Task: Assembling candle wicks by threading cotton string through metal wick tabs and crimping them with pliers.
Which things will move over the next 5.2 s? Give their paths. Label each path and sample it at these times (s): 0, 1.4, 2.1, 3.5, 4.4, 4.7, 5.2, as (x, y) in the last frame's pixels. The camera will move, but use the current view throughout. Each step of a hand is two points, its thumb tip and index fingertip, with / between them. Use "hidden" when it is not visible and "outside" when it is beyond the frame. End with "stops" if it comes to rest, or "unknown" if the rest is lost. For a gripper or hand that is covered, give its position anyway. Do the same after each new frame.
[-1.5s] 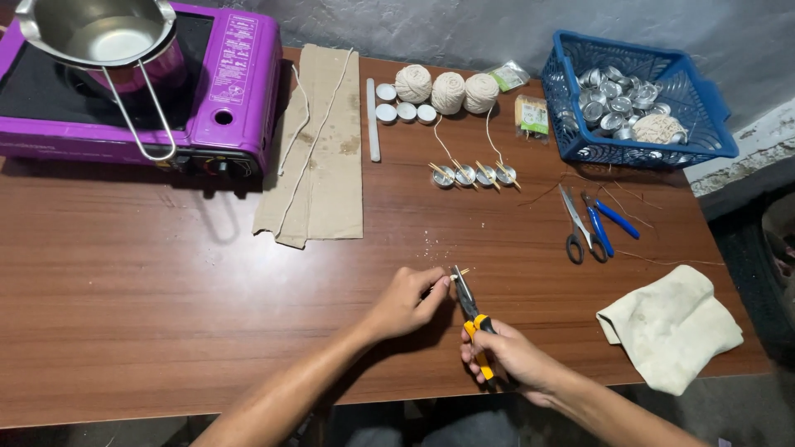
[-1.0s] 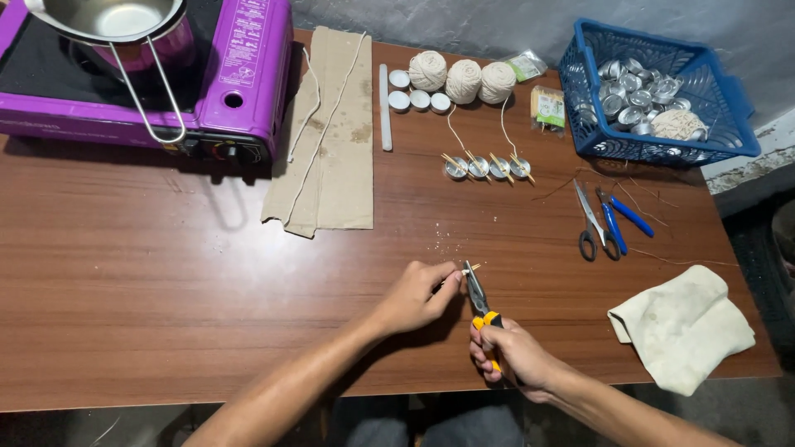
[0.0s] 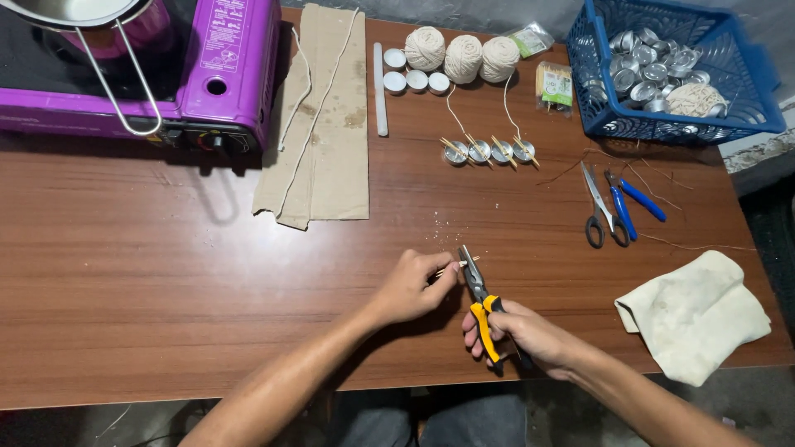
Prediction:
yellow and black needle-nose pliers: (486, 305) (453, 272) (454, 274) (456, 282) (466, 278) (477, 263) (506, 242)
wooden stick holder with wick and tab: (462, 263) (431, 227) (435, 230) (440, 237) (435, 232) (433, 230) (454, 259)
left hand: (456, 265)/(441, 288) (425, 226)/(426, 252) (429, 229)/(420, 257) (433, 236)/(428, 263) (429, 232)/(412, 258) (426, 229)/(408, 255) (448, 263)/(437, 281)
right hand: (492, 330)/(468, 327) (455, 293)/(446, 295) (455, 296)/(442, 301) (440, 291)/(446, 297) (466, 292)/(437, 300) (479, 281)/(448, 277) (477, 241)/(472, 234)

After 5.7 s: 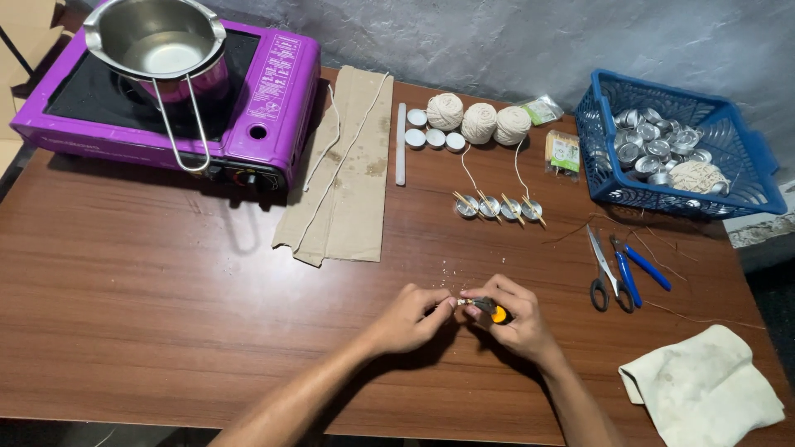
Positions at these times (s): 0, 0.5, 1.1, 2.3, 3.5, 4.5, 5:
yellow and black needle-nose pliers: (494, 312) (493, 313) (491, 316) (481, 325) (486, 319) stops
right hand: (466, 307)/(462, 297) (464, 310)/(461, 298) (462, 315)/(462, 303) (470, 311)/(465, 296) (480, 317)/(469, 312) (475, 312)/(469, 303) (474, 310)/(469, 304)

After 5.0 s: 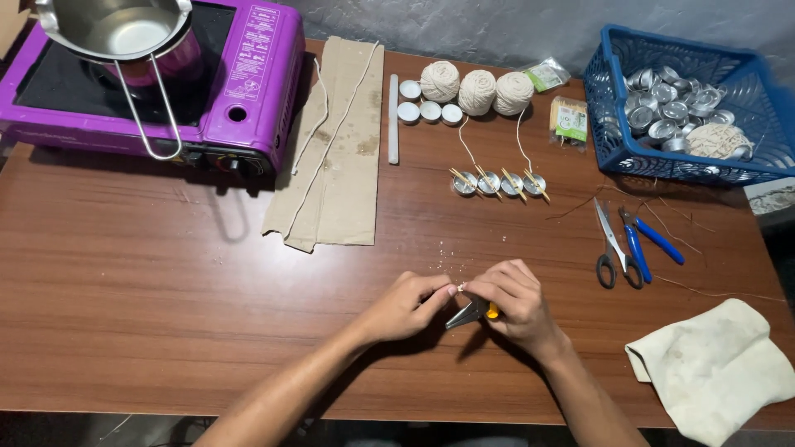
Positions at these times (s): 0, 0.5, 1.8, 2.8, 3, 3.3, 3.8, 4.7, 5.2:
yellow and black needle-nose pliers: (487, 309) (486, 305) (485, 310) (498, 304) (535, 283) (554, 266) (531, 270) (510, 277) (508, 280)
left hand: (456, 289)/(443, 309) (454, 292)/(443, 310) (454, 288)/(442, 304) (450, 284)/(441, 300) (449, 285)/(442, 301) (442, 279)/(436, 293) stops
right hand: (469, 297)/(464, 290) (467, 294)/(466, 287) (468, 301)/(466, 287) (475, 293)/(499, 282) (517, 269)/(548, 278) (534, 248)/(551, 280) (511, 271)/(533, 282) (498, 290)/(519, 290) (500, 291)/(520, 292)

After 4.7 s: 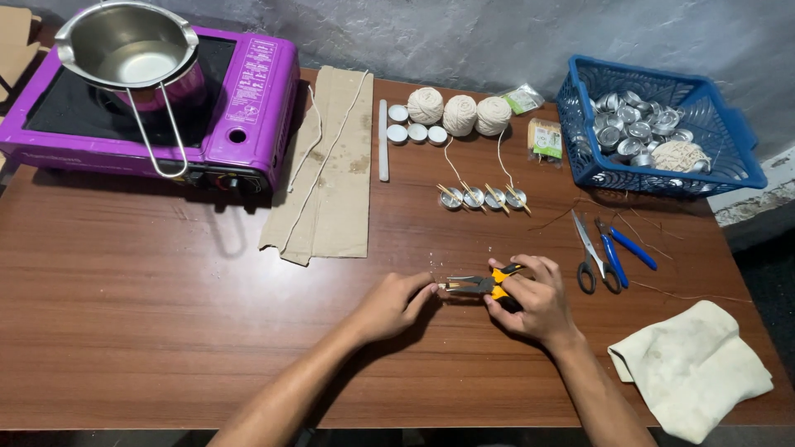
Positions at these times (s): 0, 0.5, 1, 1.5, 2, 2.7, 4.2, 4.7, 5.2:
right hand: (485, 297)/(505, 296) (487, 298)/(506, 298) (485, 298)/(505, 300) (486, 295)/(509, 300) (481, 296)/(499, 269) (484, 294)/(501, 276) stops

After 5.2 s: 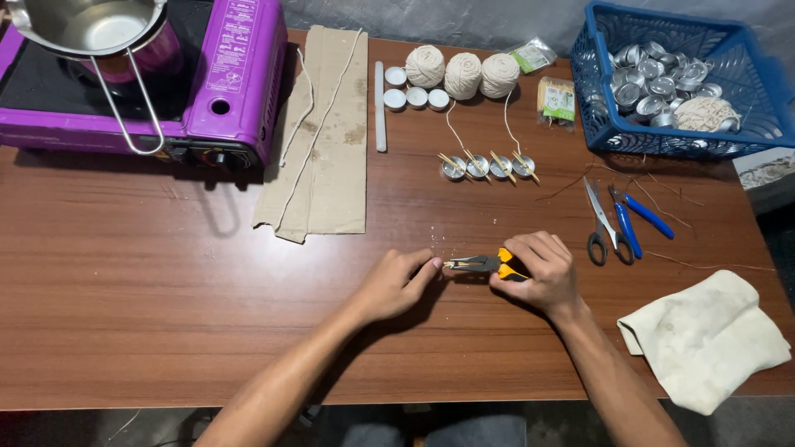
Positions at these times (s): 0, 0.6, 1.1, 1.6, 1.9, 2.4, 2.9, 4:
yellow and black needle-nose pliers: (502, 263) (502, 264) (502, 265) (498, 265) (500, 266) (497, 263) (503, 256) (571, 221)
wooden stick holder with wick and tab: (448, 264) (450, 264) (450, 266) (447, 266) (449, 267) (447, 263) (445, 255) (440, 248)
right hand: (489, 267)/(507, 252) (490, 267)/(506, 252) (488, 269)/(505, 253) (485, 266)/(499, 250) (485, 270)/(503, 254) (489, 269)/(514, 260) (487, 262)/(514, 269) (554, 236)/(571, 234)

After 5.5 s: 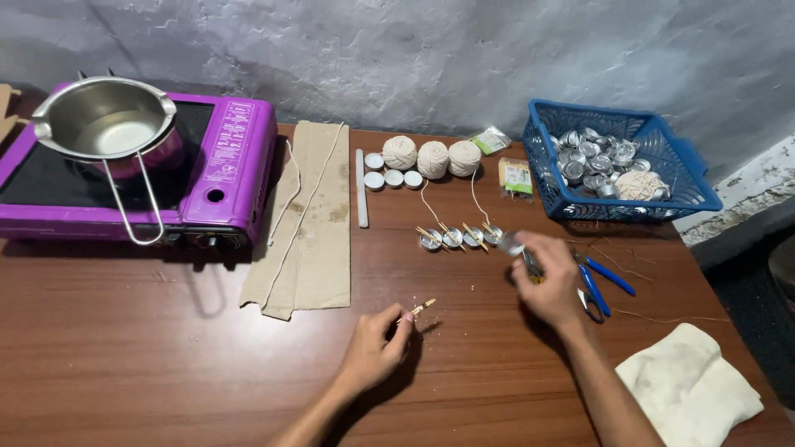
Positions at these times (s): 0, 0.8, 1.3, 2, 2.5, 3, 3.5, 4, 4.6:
wooden stick holder with wick and tab: (419, 309) (424, 324) (426, 307) (432, 274) (433, 272) (432, 272) (403, 247) (403, 246) (410, 243)
aluminium tealight cup: (511, 245) (431, 277) (431, 277) (431, 277) (431, 277) (431, 278) (402, 253) (402, 250) (410, 248)
left hand: (410, 315)/(401, 338) (412, 329)/(409, 343) (407, 317)/(405, 321) (407, 314)/(404, 333) (406, 312)/(402, 336) (401, 310)/(401, 331) (392, 305)/(383, 329) (386, 299)/(385, 295) (405, 263)/(396, 249)
right hand: (519, 259)/(516, 240) (440, 326)/(435, 316) (450, 312)/(447, 308) (448, 287)/(449, 280) (445, 289)/(453, 271) (427, 288)/(444, 273) (393, 258)/(421, 250) (420, 279)/(437, 279) (416, 261)/(423, 264)

